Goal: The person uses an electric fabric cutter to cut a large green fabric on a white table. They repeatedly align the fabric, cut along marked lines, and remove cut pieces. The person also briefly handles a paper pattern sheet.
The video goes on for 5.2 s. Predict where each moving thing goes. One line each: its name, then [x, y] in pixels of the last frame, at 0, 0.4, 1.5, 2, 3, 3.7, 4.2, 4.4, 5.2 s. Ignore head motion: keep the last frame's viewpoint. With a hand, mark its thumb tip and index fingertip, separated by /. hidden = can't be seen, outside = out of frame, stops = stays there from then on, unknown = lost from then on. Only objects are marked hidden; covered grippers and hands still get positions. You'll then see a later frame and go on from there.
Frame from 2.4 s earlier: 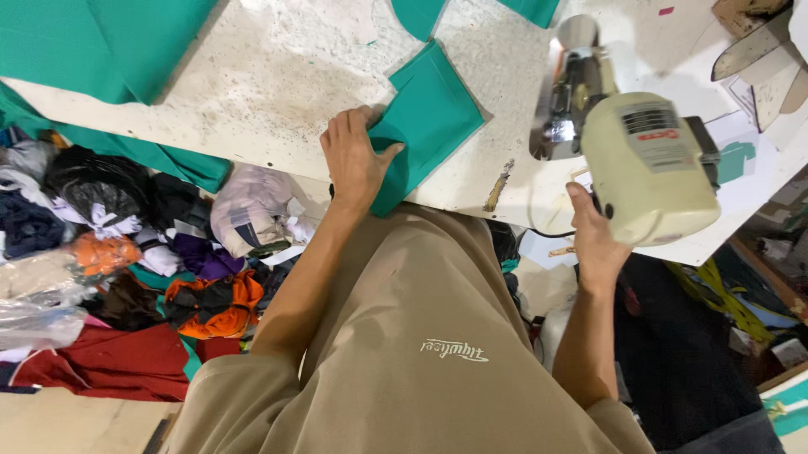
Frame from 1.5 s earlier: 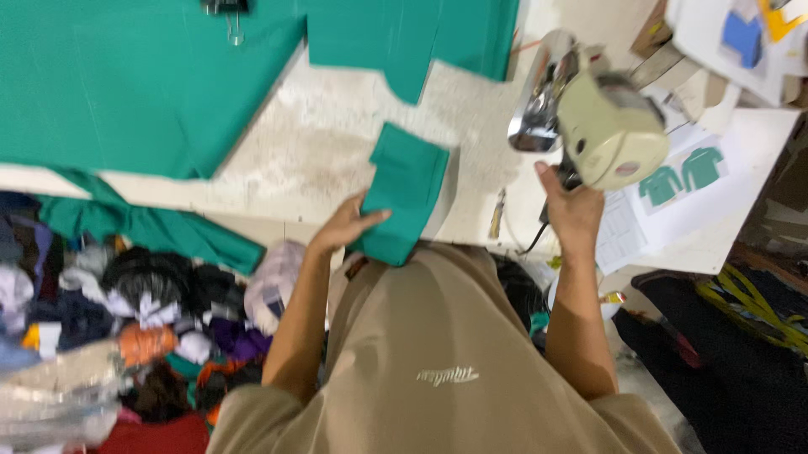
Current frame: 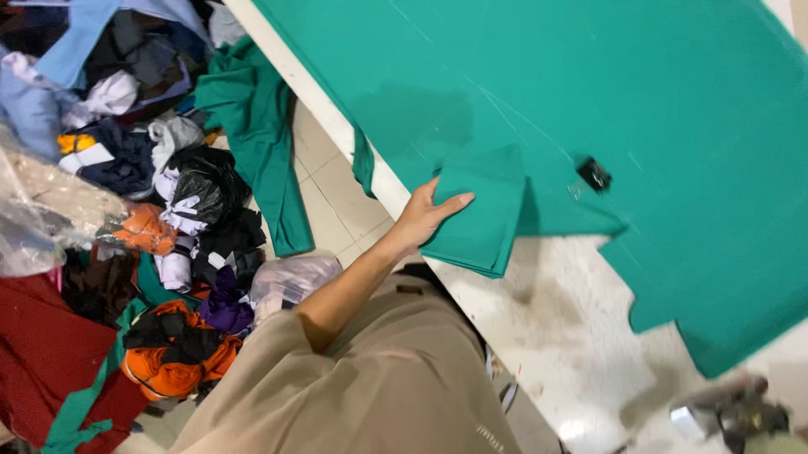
cream electric fabric cutter: [745, 426] [745, 426] [745, 426] [745, 426] [745, 426] [779, 445] [719, 452] [717, 435] [740, 444]
small stack of cut green fabric: [480, 212] [293, 79] hidden hidden hidden hidden hidden hidden hidden
left hand: [468, 196]/[471, 182] [272, 67]/[277, 64] outside [417, 100]/[421, 58] [650, 318]/[683, 318] [726, 329]/[758, 338] [745, 334]/[765, 341] [741, 341]/[767, 347] [735, 342]/[772, 351]
right hand: [625, 344]/[660, 364] [560, 295]/[590, 309] [468, 250]/[483, 263] [457, 294]/[468, 303] [635, 435]/outside [750, 437]/[744, 441] [695, 442]/[705, 444] [696, 438]/[706, 437] [713, 441]/[721, 434]

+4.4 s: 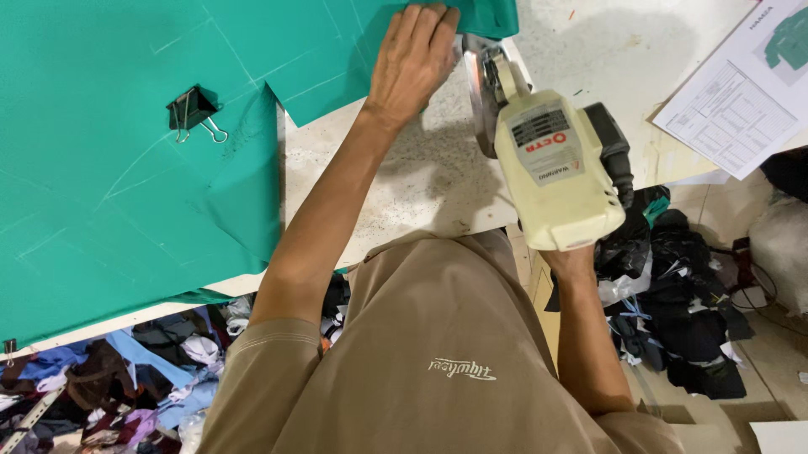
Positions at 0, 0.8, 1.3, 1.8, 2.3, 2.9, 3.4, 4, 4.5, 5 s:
cream electric fabric cutter: [553, 161] [578, 145] [576, 122] [578, 104] [581, 60] [564, 41] [580, 28] outside stops
paper sheet with green shirt design: [745, 88] [745, 88] [745, 88] [745, 88] [745, 88] [745, 88] [745, 88] [745, 88] outside outside
left hand: [438, 39]/[447, 12] [443, 43]/[460, 0] [440, 44]/[457, 4] [443, 45]/[457, 5] [440, 46]/[461, 6] [426, 40]/outside [414, 38]/[417, 14] [422, 103]/[420, 75] outside outside
right hand: [529, 202]/[537, 187] [542, 187]/[536, 172] [520, 164]/[530, 156] [510, 146]/[530, 142] [500, 111]/[521, 96] [493, 100]/[510, 99] [500, 102]/[522, 93] [737, 55]/outside [781, 93]/[781, 92] outside

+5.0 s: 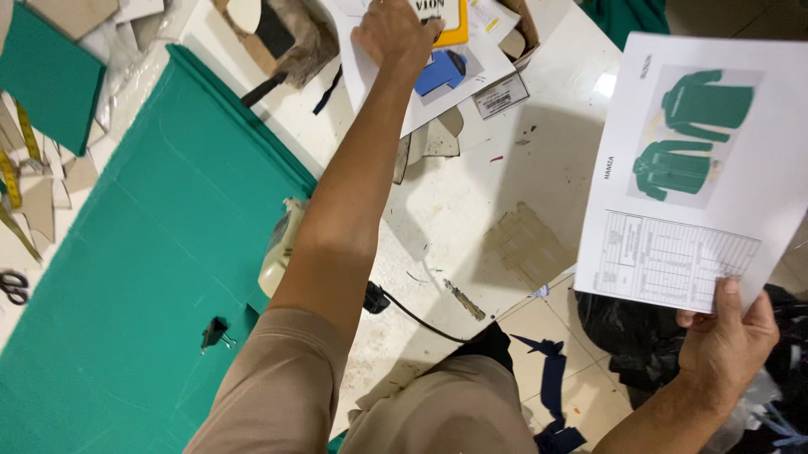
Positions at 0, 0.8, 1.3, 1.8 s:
paper sheet with green shirt design: [694, 174] [638, 68] [442, 58] [449, 82]
yellow receipt book: [442, 19] outside [383, 11] [397, 63]
left hand: [438, 21]/[398, 3] outside [330, 7]/[326, 6] [325, 91]/[304, 58]
right hand: [725, 277]/[714, 273] [665, 123]/[653, 115] [499, 74]/[518, 67] [501, 122]/[513, 103]

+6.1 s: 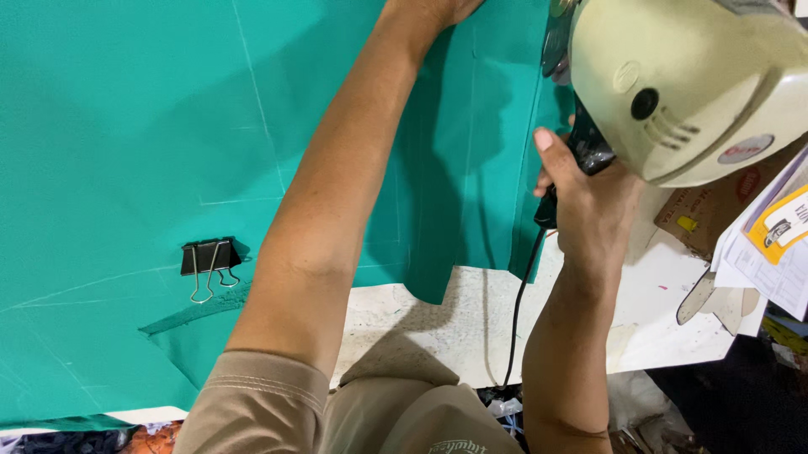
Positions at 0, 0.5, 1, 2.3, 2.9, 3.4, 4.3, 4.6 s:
cream electric fabric cutter: [669, 88] [678, 37] outside hidden hidden hidden hidden hidden
long green fabric offcut strip: [537, 214] [537, 214] [537, 214] [537, 214] [572, 155] [537, 359] [267, 443] [208, 423]
right hand: [539, 133]/[574, 121] [552, 73]/[577, 70] [575, 3]/[601, 13] [719, 110]/[716, 113] [569, 134]/[575, 130] [572, 361]/[553, 338] [269, 453]/[260, 432] [236, 429]/[229, 415]

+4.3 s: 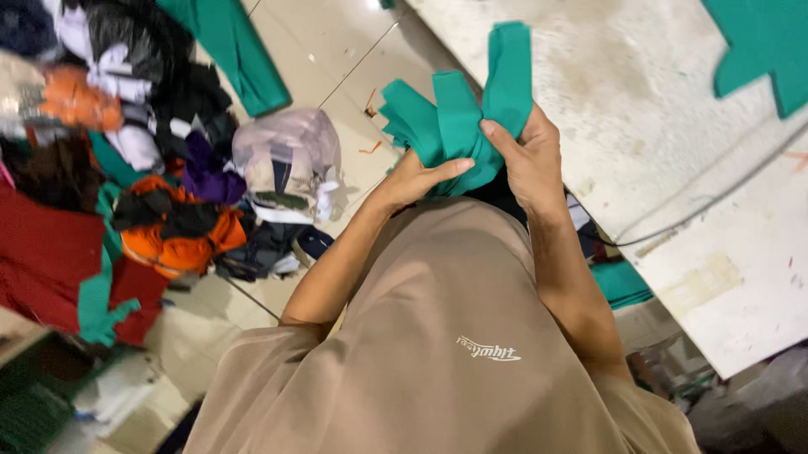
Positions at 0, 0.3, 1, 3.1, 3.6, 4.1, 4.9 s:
cream electric fabric cutter: hidden hidden hidden [795, 71] [745, 109] [747, 87] [622, 131]
long green fabric offcut strip: [461, 126] [399, 76] [345, 109] hidden hidden hidden hidden
left hand: [467, 168]/[466, 133] [440, 129]/[439, 100] [374, 126]/[358, 108] outside unknown
right hand: [483, 125]/[488, 99] [419, 100]/[417, 84] [489, 92]/[501, 78] [738, 77]/[759, 65] [726, 98]/[725, 111] [704, 85]/[700, 99] [599, 124]/[605, 123]

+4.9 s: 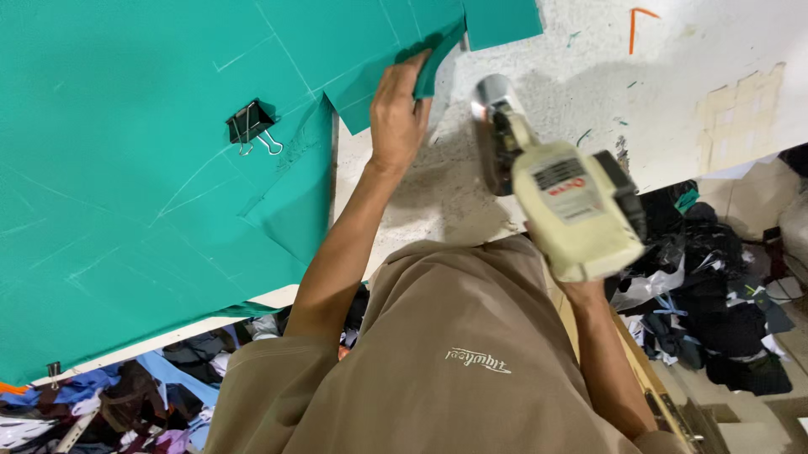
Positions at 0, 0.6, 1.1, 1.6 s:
cream electric fabric cutter: [566, 202] [533, 137] [548, 118] [550, 98]
left hand: [424, 83]/[423, 56] [431, 86]/[434, 47] [454, 92]/[441, 46] [442, 53]/outside
right hand: [536, 229]/[541, 216] [485, 184]/[496, 175] [491, 157]/[506, 151] [488, 139]/[508, 131]

